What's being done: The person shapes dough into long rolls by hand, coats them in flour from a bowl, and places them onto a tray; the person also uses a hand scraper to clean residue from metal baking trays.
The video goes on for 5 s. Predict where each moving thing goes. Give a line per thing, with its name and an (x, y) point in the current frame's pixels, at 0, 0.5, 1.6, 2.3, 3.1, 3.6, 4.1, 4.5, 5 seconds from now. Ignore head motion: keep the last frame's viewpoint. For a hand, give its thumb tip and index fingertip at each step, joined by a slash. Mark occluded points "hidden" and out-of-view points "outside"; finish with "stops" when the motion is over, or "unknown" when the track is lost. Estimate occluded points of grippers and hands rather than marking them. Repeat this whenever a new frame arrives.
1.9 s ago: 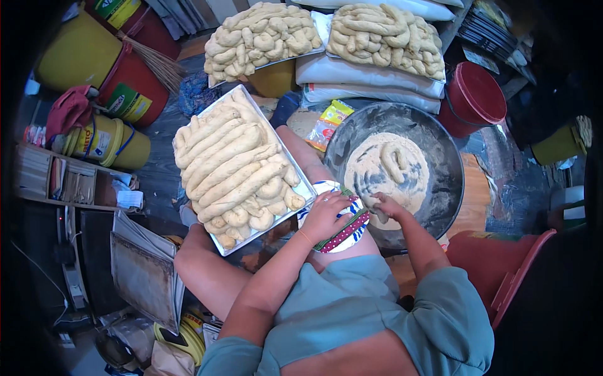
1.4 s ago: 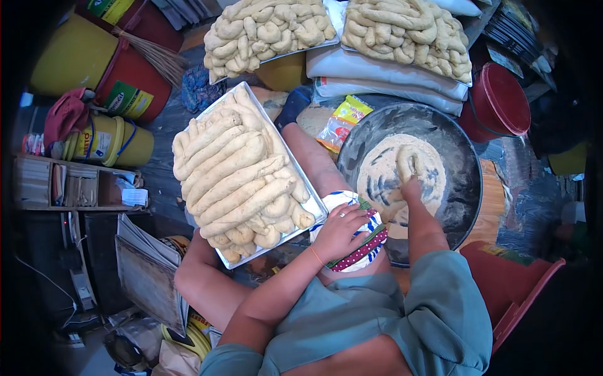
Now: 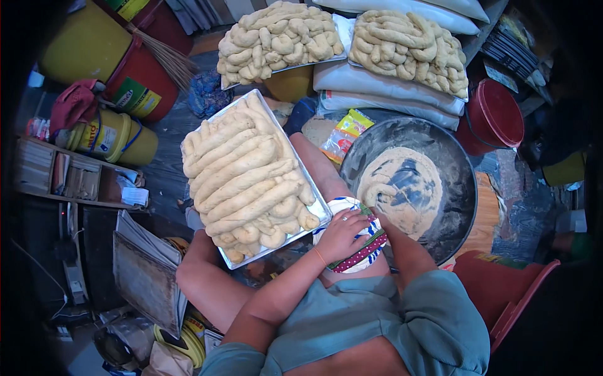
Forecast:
long pale dough roll: (375, 192) (382, 197) (380, 198) (387, 199) (377, 201) (371, 205) (370, 201) (379, 211) (373, 226)
right hand: (360, 219)/(359, 210) (382, 225)/(396, 212) (377, 227)/(395, 209) (388, 220)/(397, 208) (377, 227)/(382, 217) (377, 216)/(374, 205) (387, 209)/(381, 193) (378, 212)/(374, 197) (375, 232)/(366, 209)

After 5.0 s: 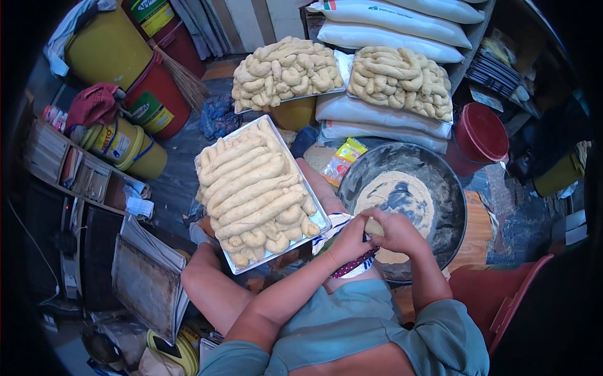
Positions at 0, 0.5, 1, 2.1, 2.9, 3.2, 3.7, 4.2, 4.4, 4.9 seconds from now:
long pale dough roll: (373, 227) (366, 195) (334, 199) (237, 135) (258, 153) stops
short pale dough roll: hidden hidden hidden hidden hidden hidden hidden (376, 229) (396, 197) (394, 211)
left hand: (377, 241)/(372, 215) (372, 201)/(369, 193) (305, 183)/(315, 182) (205, 163)/(202, 157) (210, 166)/(201, 153) (320, 202)/(316, 179) (363, 236)/(363, 227) stops
right hand: (375, 237)/(368, 216) (362, 213)/(368, 197) (383, 210)/(386, 204) (271, 130)/(275, 118) (310, 170)/(313, 156) (390, 200)/(394, 193) (367, 247)/(376, 243) (375, 228)/(380, 216) (388, 215)/(401, 201) (397, 227)/(397, 218)

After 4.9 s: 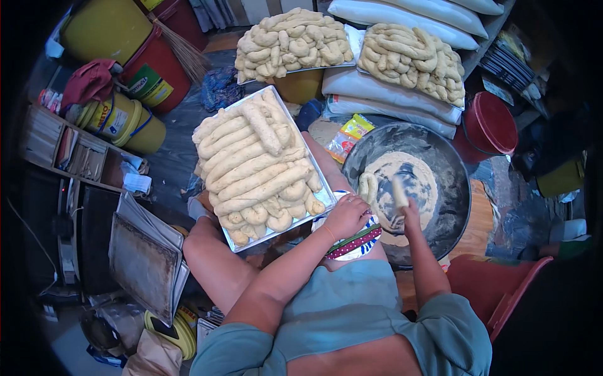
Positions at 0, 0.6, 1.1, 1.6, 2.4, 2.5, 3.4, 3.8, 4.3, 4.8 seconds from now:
short pale dough roll: (399, 193) (379, 212) (371, 211) (375, 189) (323, 189) (310, 179) (305, 183) (300, 190) (297, 190) (293, 184)
left hand: (369, 216)/(368, 210) (370, 217)/(371, 201) (374, 188)/(358, 173) (373, 171)/(366, 149) (307, 212)/(311, 196) (278, 187)/(282, 175) (283, 188)/(285, 170) (281, 195)/(279, 177) (279, 195)/(274, 176) (267, 184)/(268, 169)
right hand: (402, 209)/(402, 200) (383, 224)/(379, 215) (379, 226)/(374, 208) (376, 207)/(382, 199) (328, 193)/(328, 185) (326, 187)/(326, 179) (312, 198)/(307, 184) (306, 205)/(299, 189) (303, 202)/(298, 189) (298, 201)/(293, 185)

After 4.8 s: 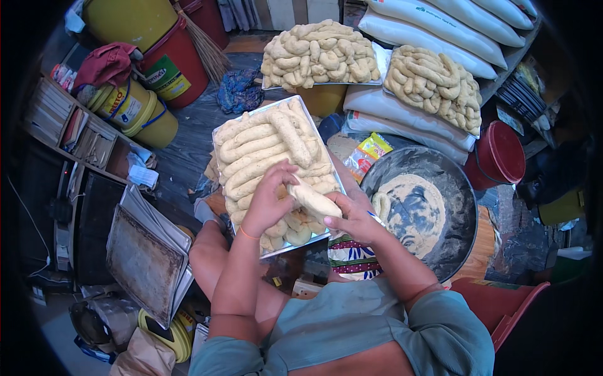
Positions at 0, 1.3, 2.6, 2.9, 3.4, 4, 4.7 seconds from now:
short pale dough roll: (315, 200) (286, 162) (288, 151) stops
left hand: (290, 198)/(294, 184) (283, 140)/(270, 128) (261, 262)/(260, 263) (277, 260)/(272, 255) unknown
right hand: (323, 219)/(317, 202) (392, 245)/(398, 247) (381, 236)/(384, 229) (380, 237)/(383, 231) (381, 240)/(384, 233) (380, 242)/(382, 235) (380, 245)/(380, 238)

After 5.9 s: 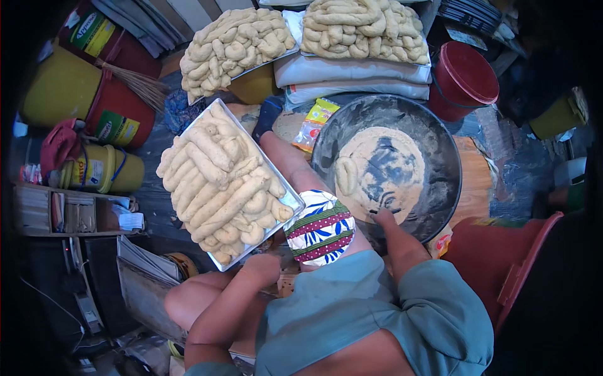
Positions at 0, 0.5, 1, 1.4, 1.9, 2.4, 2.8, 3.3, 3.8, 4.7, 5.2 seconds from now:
pale dough roll: (346, 176) (340, 172) (341, 185) (372, 135) (348, 193) (343, 194) (361, 179) (385, 179) (382, 189) (409, 160) (397, 158)
left hand: (278, 269)/(277, 264) (350, 190)/(351, 180) (337, 178)/(340, 172) (335, 177)/(338, 171) (336, 178)/(338, 173) (341, 177)/(342, 170) (342, 167)/(338, 169) (397, 150)/(388, 139) (378, 153)/(390, 152) (418, 101)/(421, 134) (419, 117)/(414, 143)
right hand: (369, 215)/(377, 213) (351, 178)/(349, 175) (341, 185)/(347, 175) (372, 140)/(372, 128) (348, 211)/(348, 199) (349, 205)/(350, 200) (365, 171)/(356, 182) (386, 191)/(380, 170) (400, 156)/(404, 137) (364, 195)/(364, 176) (363, 184)/(366, 173)

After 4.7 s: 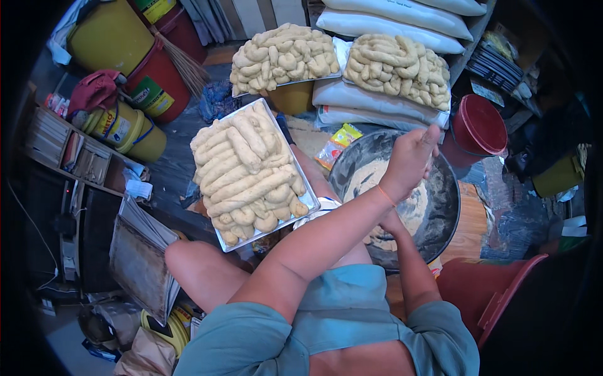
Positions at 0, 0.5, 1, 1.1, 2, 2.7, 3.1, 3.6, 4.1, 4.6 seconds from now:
pale dough roll: (416, 183) (406, 182) (398, 158) (410, 156) (371, 136) (340, 194) (322, 211) (319, 208) (311, 198) (317, 207)
left hand: (430, 128)/(429, 155) (429, 138)/(423, 160) (411, 199)/(404, 170) (429, 196)/(422, 155) (391, 152)/(377, 117) (331, 217)/(329, 179) (289, 228)/(274, 216) (289, 226)/(282, 202) (285, 209)/(280, 176) (292, 225)/(288, 210)
right hand: (371, 211)/(374, 195) (371, 203)/(375, 194) (395, 194)/(399, 186) (388, 198)/(394, 193) (384, 209)/(389, 205) (377, 219)/(375, 204) (370, 250)/(361, 224) (355, 241)/(350, 223) (346, 234)/(342, 216) (333, 231)/(334, 216)

